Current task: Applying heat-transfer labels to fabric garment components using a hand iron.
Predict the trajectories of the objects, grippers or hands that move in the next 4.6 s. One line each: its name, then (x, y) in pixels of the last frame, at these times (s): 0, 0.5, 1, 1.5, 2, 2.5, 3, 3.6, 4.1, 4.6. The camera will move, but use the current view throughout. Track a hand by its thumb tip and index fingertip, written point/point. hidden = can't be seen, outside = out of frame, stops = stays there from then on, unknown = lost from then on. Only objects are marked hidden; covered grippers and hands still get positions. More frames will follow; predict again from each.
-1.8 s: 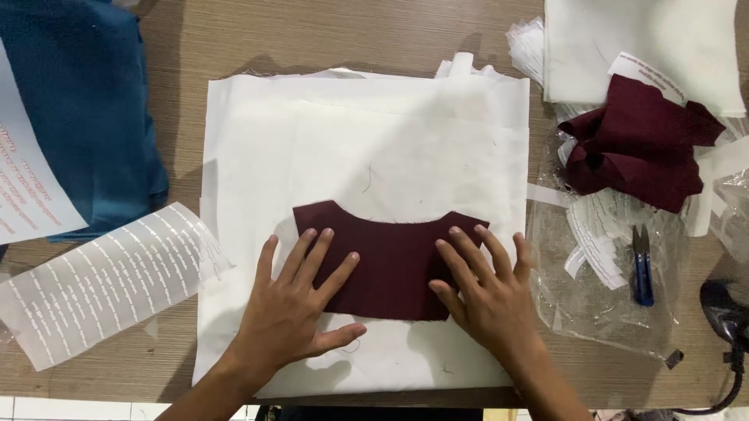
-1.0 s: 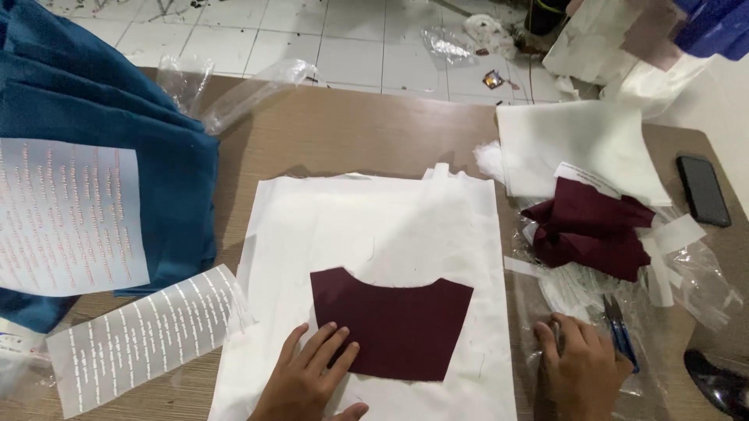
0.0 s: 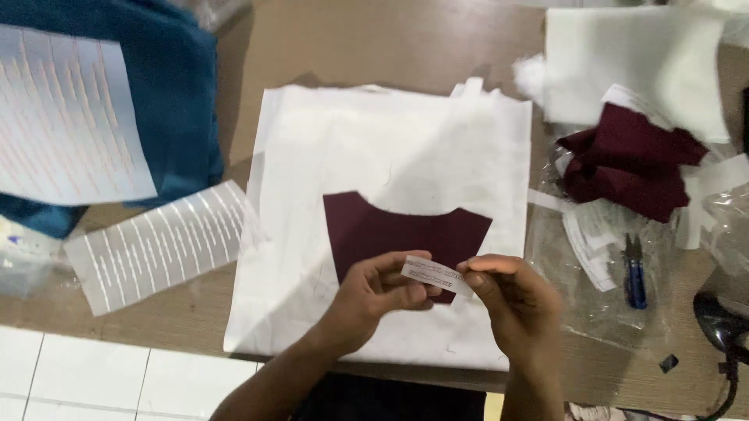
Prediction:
small translucent heat-transfer label strip: (433, 275) (403, 261) (452, 238) (415, 276) (391, 250) (390, 241) (398, 241) stops
left hand: (425, 293)/(432, 258) (368, 246)/(380, 247) (362, 287)/(362, 256) (376, 304)/(369, 260) (354, 300)/(344, 268) (381, 289)/(368, 247) (380, 280)/(369, 240) (378, 280)/(369, 240) (361, 277)/(368, 241) (359, 279)/(368, 243)
right hand: (474, 276)/(471, 268) (437, 266)/(436, 257) (474, 259)/(473, 255) (448, 279)/(446, 280) (425, 255)/(421, 248) (421, 242)/(421, 239) (449, 251)/(452, 246) (425, 266)/(431, 248) stops

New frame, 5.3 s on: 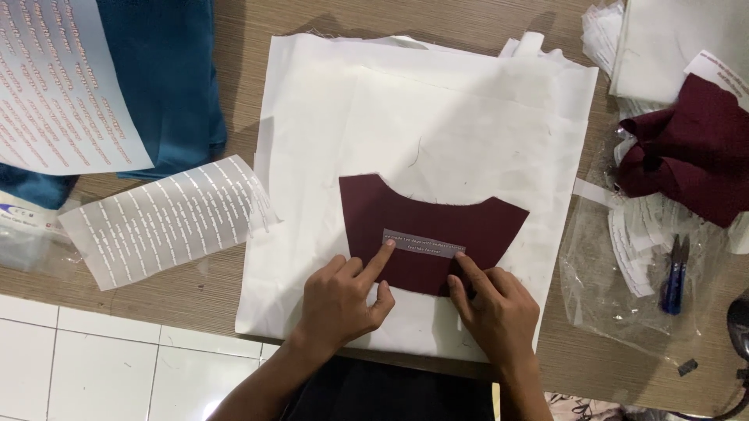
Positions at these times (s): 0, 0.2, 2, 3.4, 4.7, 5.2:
black and chrome hand iron: (738, 329) (738, 329) (727, 280) (408, 240) outside (735, 342)
left hand: (380, 282)/(391, 243) (377, 282)/(390, 242) (172, 276)/(183, 286) (188, 277)/(199, 293) unknown
right hand: (454, 274)/(459, 255) (455, 272)/(460, 255) outside/(739, 261) (395, 244)/(439, 244) outside unknown

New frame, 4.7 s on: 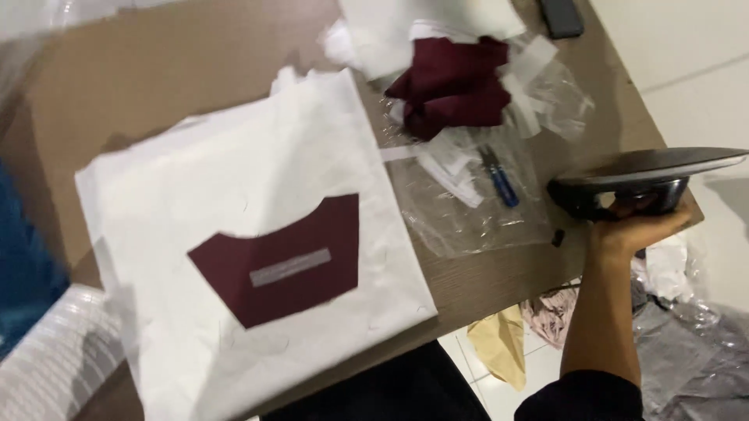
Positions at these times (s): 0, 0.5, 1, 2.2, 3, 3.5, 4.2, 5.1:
black and chrome hand iron: (632, 184) (555, 203) stops

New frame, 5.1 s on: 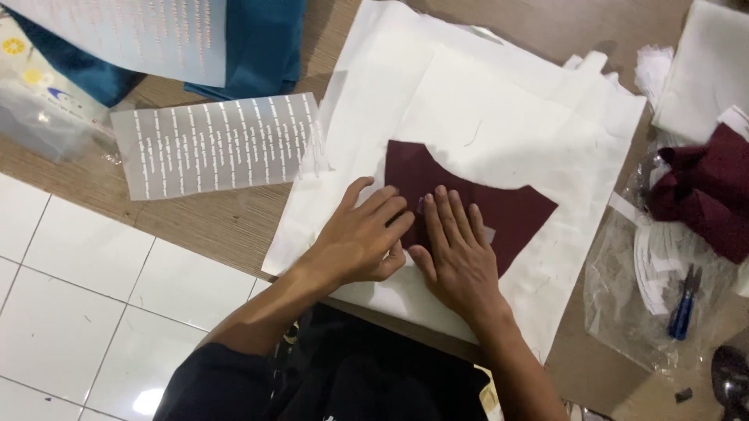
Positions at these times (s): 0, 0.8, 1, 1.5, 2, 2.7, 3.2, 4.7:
small translucent heat-transfer label strip: (454, 221) (454, 221) (454, 221) (454, 221) (441, 205) (456, 218) (443, 209) (453, 220)
left hand: (391, 249)/(414, 219) (408, 249)/(417, 224) (409, 244)/(416, 224) (409, 245)/(409, 225) (407, 248)/(406, 227) (405, 250)/(408, 222) (397, 234)/(429, 206) (411, 225)/(415, 205)
right hand: (409, 249)/(424, 200) (427, 227)/(440, 215) (420, 215)/(433, 208) (417, 212)/(432, 206) (433, 210)/(440, 207) (480, 212)/(474, 217) (441, 219)/(447, 214) (459, 240)/(459, 211)

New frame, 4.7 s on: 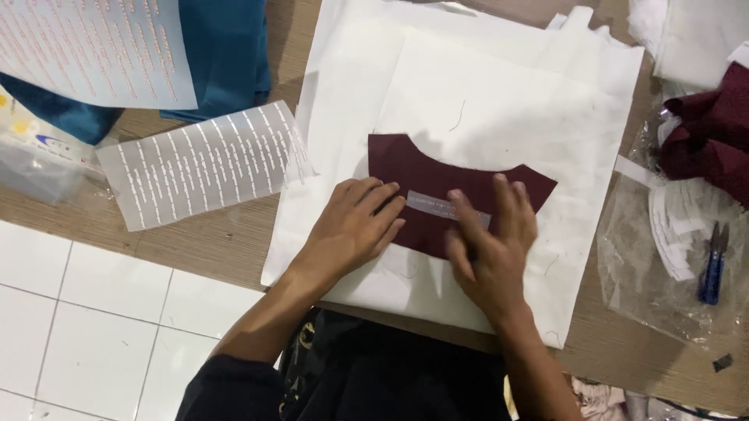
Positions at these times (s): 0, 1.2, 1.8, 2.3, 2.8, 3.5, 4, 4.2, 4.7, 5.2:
black and chrome hand iron: hidden outside outside outside outside (441, 196) (440, 194) (439, 193) (444, 199) (558, 231)
left hand: (402, 218)/(405, 196) (396, 221)/(396, 194) (404, 229)/(398, 180) (335, 219)/(303, 174) (298, 225)/(272, 195) (269, 218)/(260, 235) (274, 216)/(262, 234) (275, 217)/(262, 235) (272, 216)/(261, 238) (261, 229)/(250, 255)
right hand: (453, 227)/(448, 197) (457, 203)/(462, 201) (492, 226)/(504, 195) unknown

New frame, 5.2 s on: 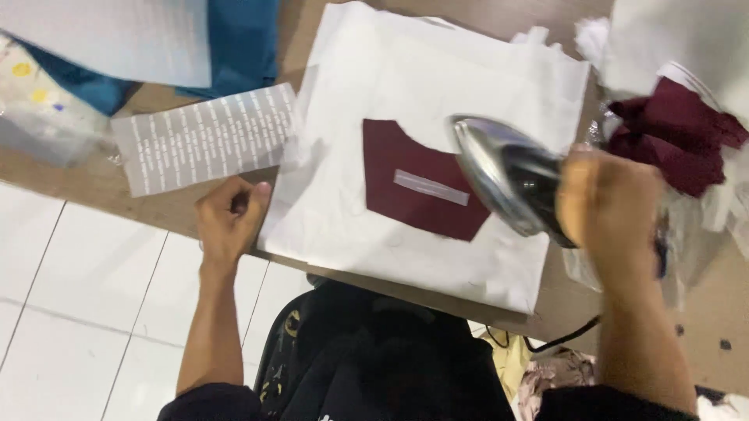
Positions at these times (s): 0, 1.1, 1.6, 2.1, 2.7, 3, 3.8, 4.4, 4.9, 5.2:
black and chrome hand iron: (515, 178) (733, 334) (722, 327) (709, 320) stops
left hand: (264, 184)/(252, 211) (285, 188)/(262, 218) (273, 187)/(260, 220) (303, 196)/(285, 213) (385, 216)/(392, 195) (383, 212)/(393, 193) (399, 177)/(399, 175) (393, 194)/(405, 165) (394, 195)/(390, 178) (389, 190)/(395, 161)
right hand: (580, 167)/(579, 205) outside unknown

